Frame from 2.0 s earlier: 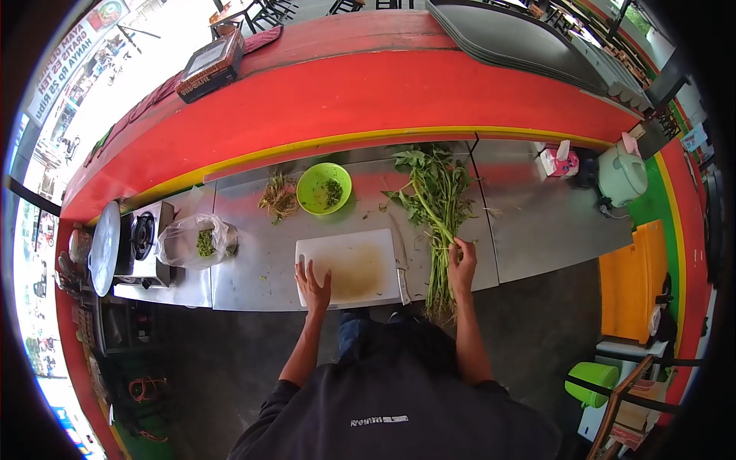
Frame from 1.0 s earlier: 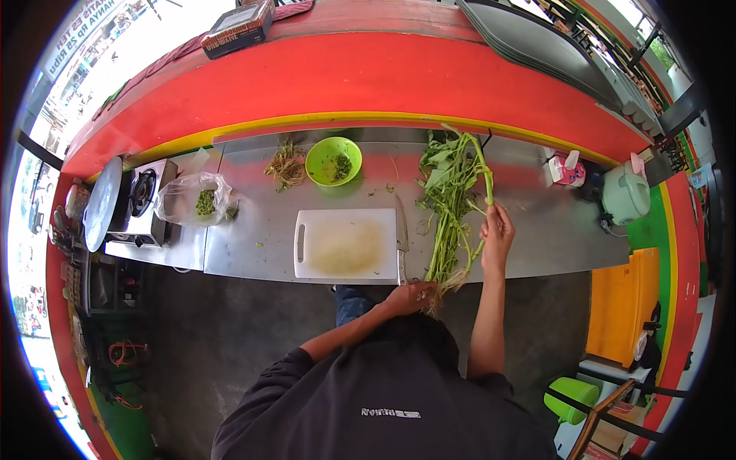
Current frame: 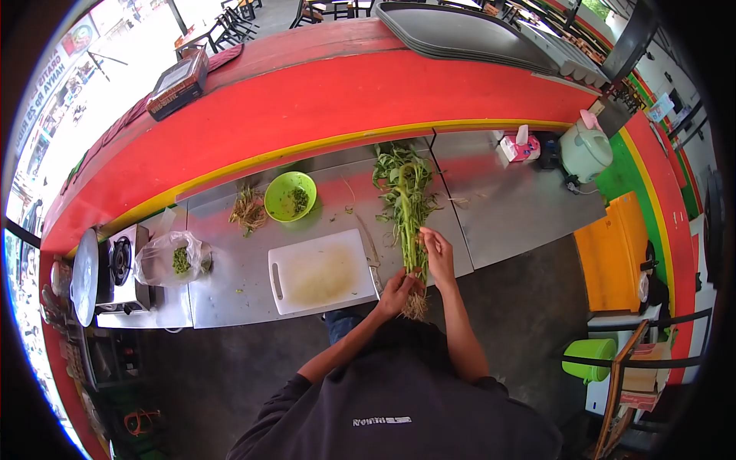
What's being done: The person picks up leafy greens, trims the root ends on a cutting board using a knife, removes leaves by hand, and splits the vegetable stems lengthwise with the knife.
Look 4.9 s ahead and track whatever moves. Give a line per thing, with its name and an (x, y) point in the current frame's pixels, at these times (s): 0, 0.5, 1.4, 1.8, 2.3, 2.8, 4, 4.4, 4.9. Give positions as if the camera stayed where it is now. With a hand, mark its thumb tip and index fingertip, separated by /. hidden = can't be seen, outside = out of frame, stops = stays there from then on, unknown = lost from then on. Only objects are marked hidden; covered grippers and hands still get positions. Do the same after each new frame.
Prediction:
leafy water spinach stalk: (409, 221) (392, 211) (359, 163) (240, 244) (265, 288) (268, 287) (272, 287) (265, 287) (265, 287)
steel kitchen knife: (370, 255) (370, 255) (370, 255) (374, 261) (370, 256) (382, 260) (339, 258) (372, 278) (358, 272)
brown root end: hidden hidden hidden (338, 257) (353, 258) (347, 262) (346, 258) (348, 255) hidden
left hand: (416, 276)/(421, 272) (400, 237)/(412, 232) (363, 213)/(381, 190) (301, 256)/(301, 244) (334, 288)/(329, 276) (323, 274)/(324, 265) (325, 274)/(324, 267) (342, 263)/(344, 253) (267, 246)/(263, 236)
right hand: (427, 234)/(421, 230) (385, 278)/(391, 255) (415, 234)/(420, 228) (371, 288)/(385, 272) (371, 286)/(381, 272) (382, 279)/(391, 281) (350, 283)/(356, 289) (380, 300)/(379, 305) (368, 295)/(367, 302)

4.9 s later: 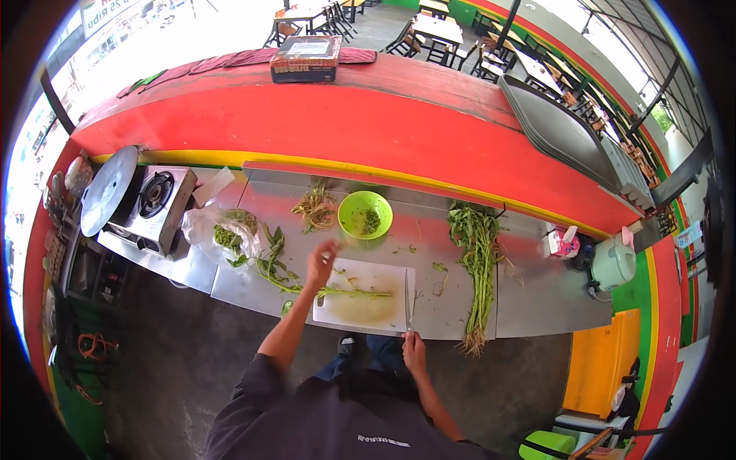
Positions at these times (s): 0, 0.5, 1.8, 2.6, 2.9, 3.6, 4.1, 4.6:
steel kitchen knife: (407, 308) (412, 307) (402, 282) (389, 296) (389, 296) (395, 300) stops
clear plastic bag of chopped greens: (224, 236) (224, 236) (224, 236) (231, 228) (230, 227) (234, 228) (253, 225) (279, 226)
left hand: (334, 254)/(334, 242) (351, 276)/(343, 260) (270, 254)/(246, 255) (274, 238)/(273, 232) (280, 236)/(270, 224) (257, 246)/(256, 244) (282, 241)/(284, 235) (309, 247)/(309, 238)
right hand: (409, 332)/(404, 337) (406, 323)/(411, 326) (397, 316)/(408, 312) stops

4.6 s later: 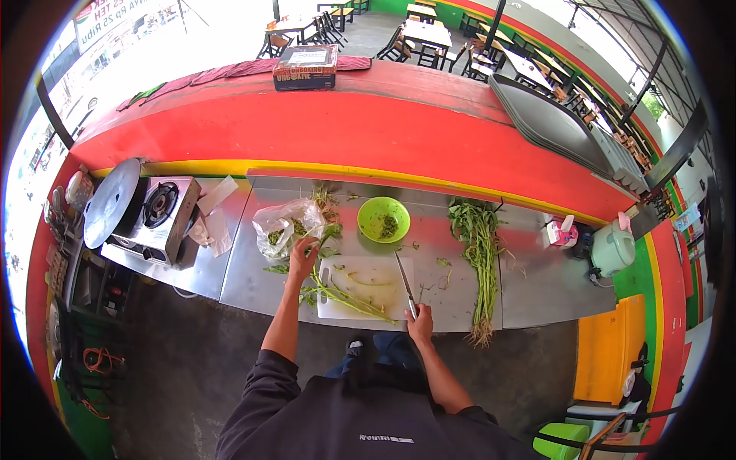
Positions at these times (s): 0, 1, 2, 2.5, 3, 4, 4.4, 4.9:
leafy water spinach stalk: (322, 289) (324, 291) (354, 317) (311, 289) (320, 297) (327, 293) (363, 282) (363, 282)
steel kitchen knife: (407, 289) (409, 289) (405, 271) (408, 286) (411, 290) (419, 302) (441, 304) (472, 327)
thin green stem piece: hidden hidden hidden hidden (379, 292) (379, 283) (395, 229) (504, 265)
left hand: (317, 247)/(316, 238) (366, 308)/(366, 301) (417, 319)/(424, 309) (367, 284)/(364, 279) (365, 296)/(364, 288) (372, 284)/(370, 283) (388, 242)/(386, 242) (507, 260)/(514, 256)
right hand: (407, 310)/(416, 307) (407, 311)/(416, 308) (406, 311)/(414, 305) (407, 310)/(416, 308) (408, 312)/(417, 309) (415, 320)/(420, 320) (433, 326)/(434, 328) (460, 336)/(460, 339)

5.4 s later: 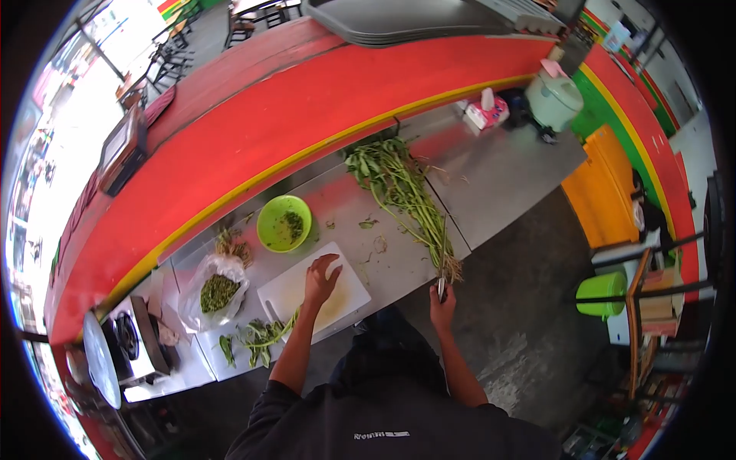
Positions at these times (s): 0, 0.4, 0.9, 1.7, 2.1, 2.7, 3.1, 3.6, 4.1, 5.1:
leafy water spinach stalk: (279, 330) (254, 353) (255, 358) (188, 370) (242, 319) (240, 327) (250, 312) (255, 321) (259, 313) (264, 330)
steel kitchen knife: (443, 264) (354, 251) (309, 277) (336, 295) (323, 291) (312, 306) (325, 331) (333, 335) (329, 336) (364, 316)
left hand: (343, 271)/(340, 259) (299, 323)/(293, 321) (283, 326)/(292, 325) (247, 337)/(237, 326) (292, 306)/(277, 304) (308, 327)/(309, 323) (313, 330)/(315, 330) (320, 337)/(316, 332) (323, 338)/(318, 331) (296, 331)/(295, 324)
right hand: (433, 286)/(436, 287) (360, 277)/(364, 277) (332, 294)/(332, 285) (341, 336)/(350, 334) (329, 324)/(338, 319) (326, 329)/(332, 332) (345, 338)/(347, 348) (351, 341)/(354, 353) (351, 343)/(357, 356) (385, 329)/(383, 338)

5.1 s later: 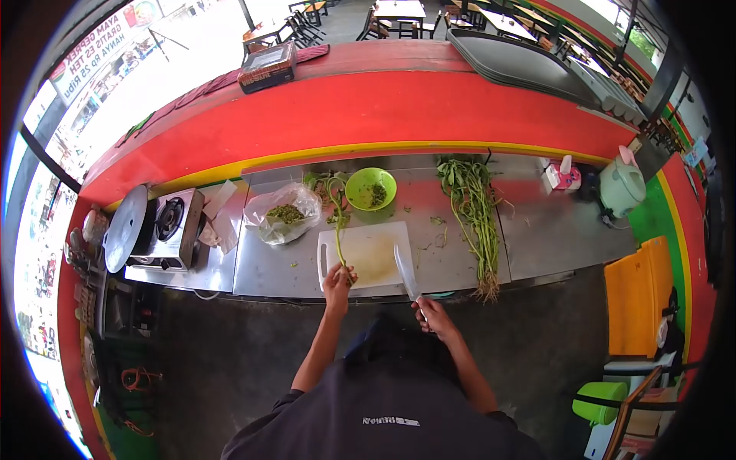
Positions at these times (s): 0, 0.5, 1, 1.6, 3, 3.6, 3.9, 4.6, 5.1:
leafy water spinach stalk: (338, 228) (349, 243) stops
steel kitchen knife: (408, 279) (385, 292) (378, 287) (377, 294) (378, 288) (377, 291) (379, 288) stops
left hand: (344, 267)/(345, 263) (360, 297)/(363, 299) (358, 296)/(361, 300) (357, 296)/(363, 299) (361, 305)/(358, 305) stops
right hand: (420, 299)/(414, 308) (401, 302)/(398, 314) (393, 299)/(391, 311) (392, 307)/(392, 319) (391, 305)/(400, 310) (392, 308)/(400, 313) (393, 307)/(401, 312) (394, 305)/(404, 308) (393, 303)/(403, 306)

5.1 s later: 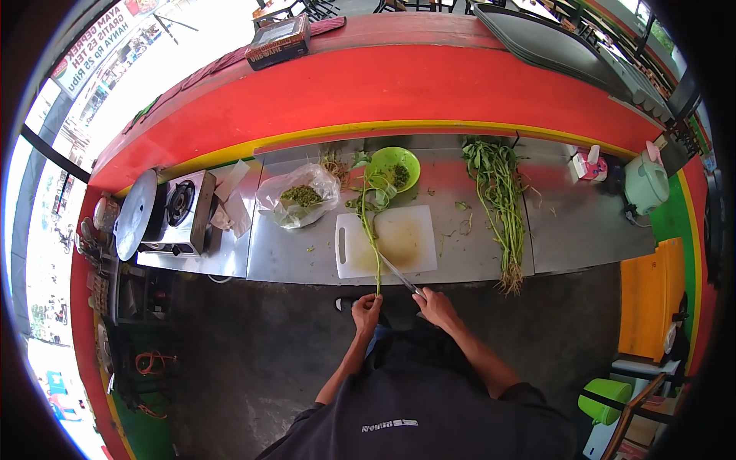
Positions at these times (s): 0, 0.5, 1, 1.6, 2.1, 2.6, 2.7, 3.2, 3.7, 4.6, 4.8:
left hand: (380, 295)/(377, 296) (379, 295)/(376, 295) (380, 294)/(381, 294) (371, 294)/(380, 293) (368, 293)/(377, 288) (377, 297)/(374, 298) (373, 295)/(374, 297) (376, 294)/(382, 296) (366, 290)/(372, 290) (365, 305)/(365, 307) (367, 306)/(367, 310)
right hand: (414, 295)/(425, 298) (413, 300)/(418, 307) (411, 304)/(420, 309) (412, 300)/(419, 304) (414, 293)/(416, 304) (411, 291)/(412, 304) (412, 290)/(413, 303) (409, 294)/(410, 309) (409, 295)/(415, 302) (404, 291)/(402, 306) (402, 295)/(401, 310)

